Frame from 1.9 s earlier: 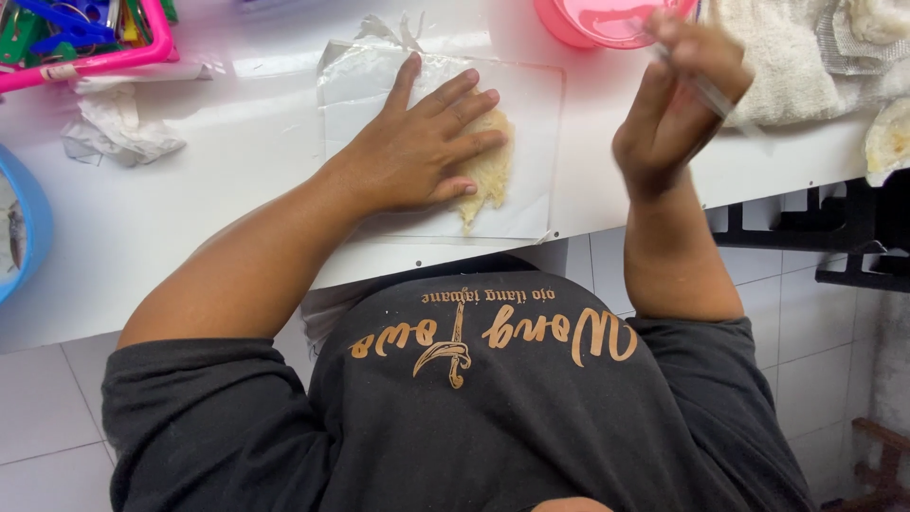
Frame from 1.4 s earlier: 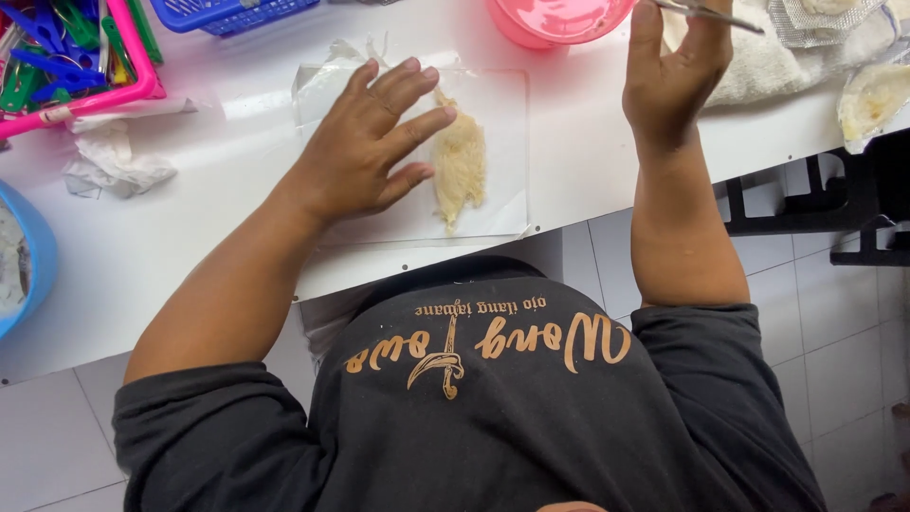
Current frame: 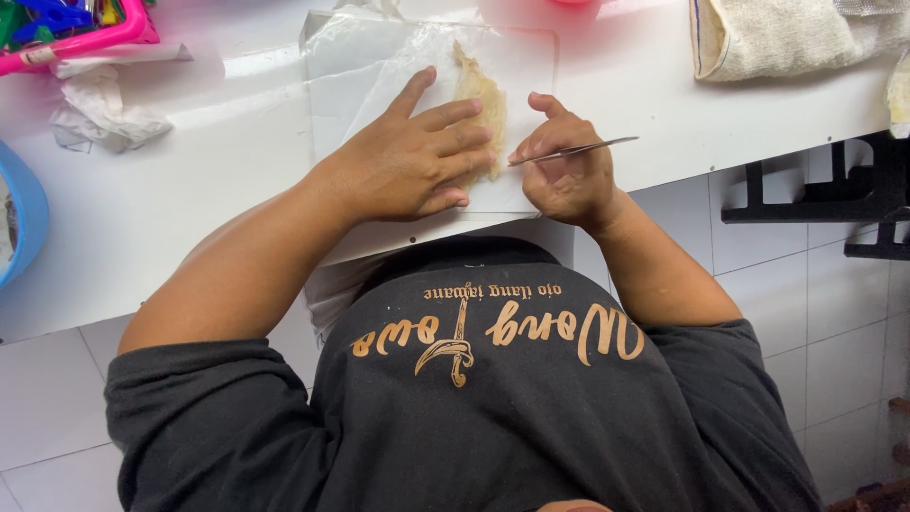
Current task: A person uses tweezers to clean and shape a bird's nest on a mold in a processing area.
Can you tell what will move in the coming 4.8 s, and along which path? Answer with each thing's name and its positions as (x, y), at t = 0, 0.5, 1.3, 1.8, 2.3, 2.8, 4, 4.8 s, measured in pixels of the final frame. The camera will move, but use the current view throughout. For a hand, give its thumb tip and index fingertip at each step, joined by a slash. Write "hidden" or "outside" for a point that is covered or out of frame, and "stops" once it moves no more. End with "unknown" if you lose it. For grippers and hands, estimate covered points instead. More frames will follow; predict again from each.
metal tweezers: (572, 151) outside (568, 121) (590, 114) (543, 97) (534, 101) (562, 15) (646, 101)
left hand: (468, 198)/(488, 154) (450, 139)/(461, 106) (475, 178)/(500, 124) (474, 176)/(499, 126) (439, 167)/(463, 124) (439, 174)/(467, 129) (440, 146)/(458, 103) (411, 83)/(408, 104)
right hand: (532, 155)/(540, 149) outside (525, 116)/(535, 108) (553, 97)/(564, 94) (498, 102)/(517, 86) (494, 104)/(506, 95) (517, 33)/(530, 10) (598, 93)/(613, 81)

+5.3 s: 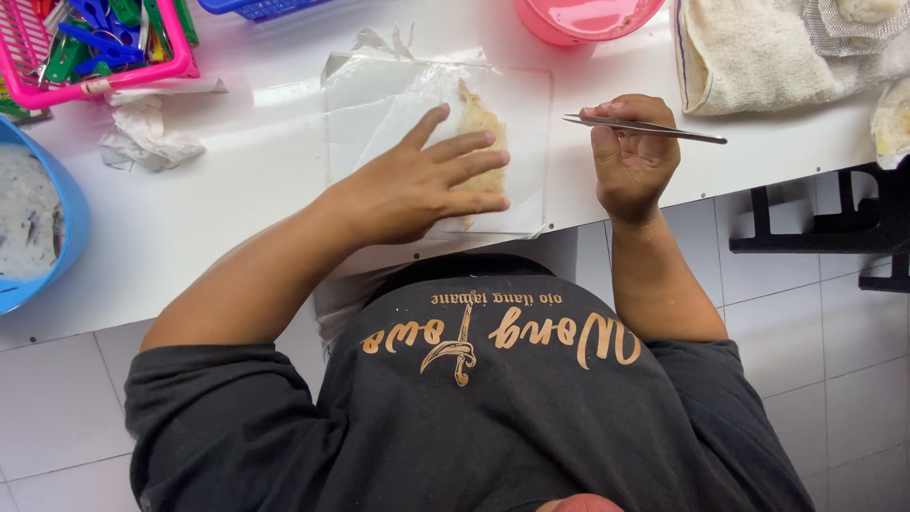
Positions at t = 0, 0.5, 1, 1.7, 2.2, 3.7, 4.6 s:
metal tweezers: (646, 128) (644, 122) (635, 113) (573, 149) (536, 142) hidden (528, 141)
pale yellow bird's nest piece: (482, 149) (479, 115) (484, 174) (478, 162) stops
left hand: (444, 194)/(499, 203) (472, 149)/(495, 148) (472, 129)/(501, 123) (472, 211)/(499, 177) (448, 226)/(478, 170) (445, 204)/(468, 151) (455, 205)/(483, 144)
right hand: (601, 123)/(611, 113) (600, 120)/(612, 111) (594, 110)/(610, 93) (533, 154)/(541, 143) (501, 150)/(505, 135) outside (498, 136)/(501, 131)

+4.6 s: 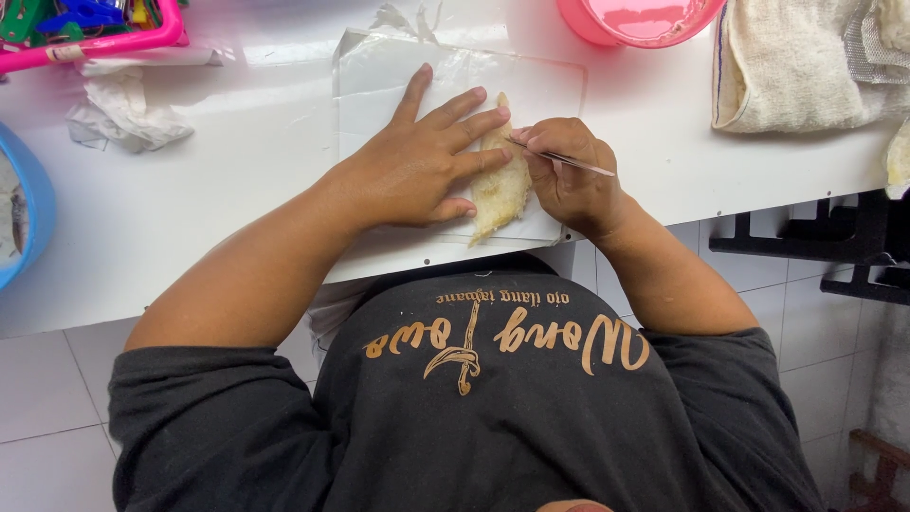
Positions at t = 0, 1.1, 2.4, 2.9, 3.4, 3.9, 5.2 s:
metal tweezers: (563, 158) (550, 167) hidden (561, 212) (688, 189) (608, 180) (598, 169)
left hand: (473, 214)/(510, 152) (472, 212)/(512, 152) (462, 186)/(489, 158) (460, 205)/(465, 191) (462, 201)/(474, 188) (491, 239)/(513, 193) (487, 241)/(514, 192)

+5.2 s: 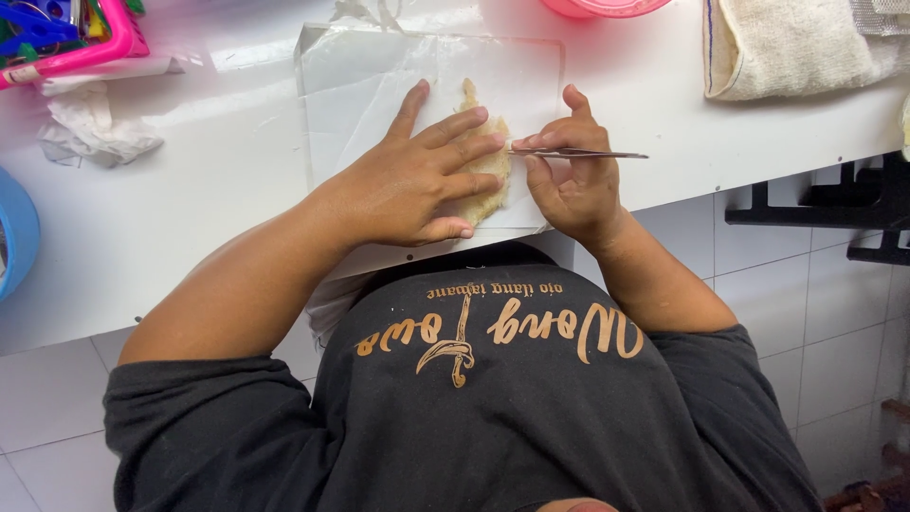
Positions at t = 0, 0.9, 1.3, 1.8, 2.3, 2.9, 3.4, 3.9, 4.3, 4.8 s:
metal tweezers: (577, 152) (577, 150) (575, 149) (604, 142) (591, 136) (576, 130) (577, 132) (584, 162) (590, 188) (567, 194)
left hand: (470, 234)/(495, 181) (480, 231)/(507, 160) (478, 231)/(506, 161) (477, 232)/(505, 164) (483, 230)/(509, 153) (483, 231)/(508, 149) (485, 232)/(507, 152) (467, 215)/(503, 139) (450, 200)/(473, 171) (470, 251)/(493, 207)
right hand: (533, 148)/(546, 142) (532, 149)/(546, 138) (530, 150)/(542, 138) (555, 137)/(575, 129) unknown

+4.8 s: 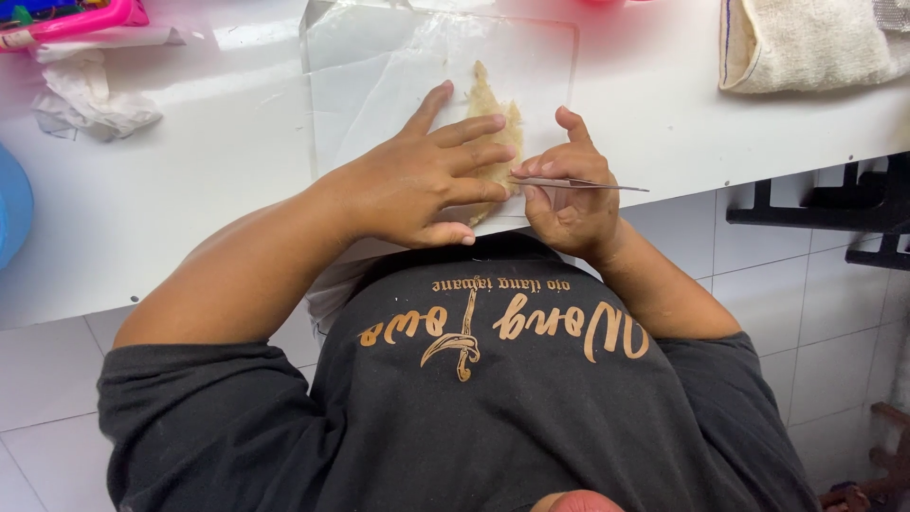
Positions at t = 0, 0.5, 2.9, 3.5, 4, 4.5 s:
metal tweezers: (577, 183) (587, 171) outside (561, 102) (553, 104) (814, 29)
left hand: (476, 240)/(500, 195) (477, 238)/(504, 186) (437, 130)/(450, 80) (457, 170)/(484, 112) (457, 172)/(484, 113) (426, 236)/(451, 186)
right hand: (534, 179)/(546, 172) (539, 170)/(557, 163) outside (527, 99)/(532, 89) (522, 100)/(526, 89) (767, 65)/(782, 19)

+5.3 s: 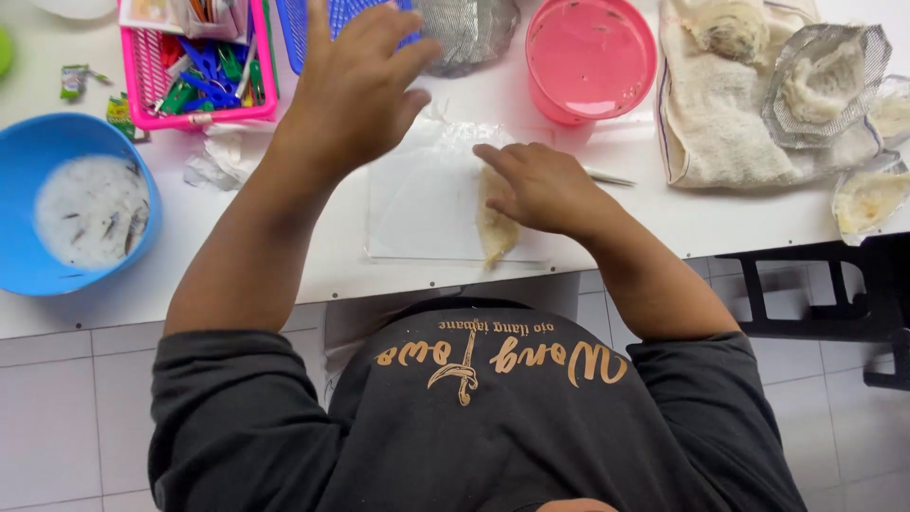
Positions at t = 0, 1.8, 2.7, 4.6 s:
metal tweezers: (594, 176) (567, 166) stops
silver wire mesh mold: (466, 28) outside outside (474, 28)
left hand: (426, 101)/(435, 56) outside outside outside
right hand: (494, 204)/(483, 151) (447, 95)/(427, 35) outside outside

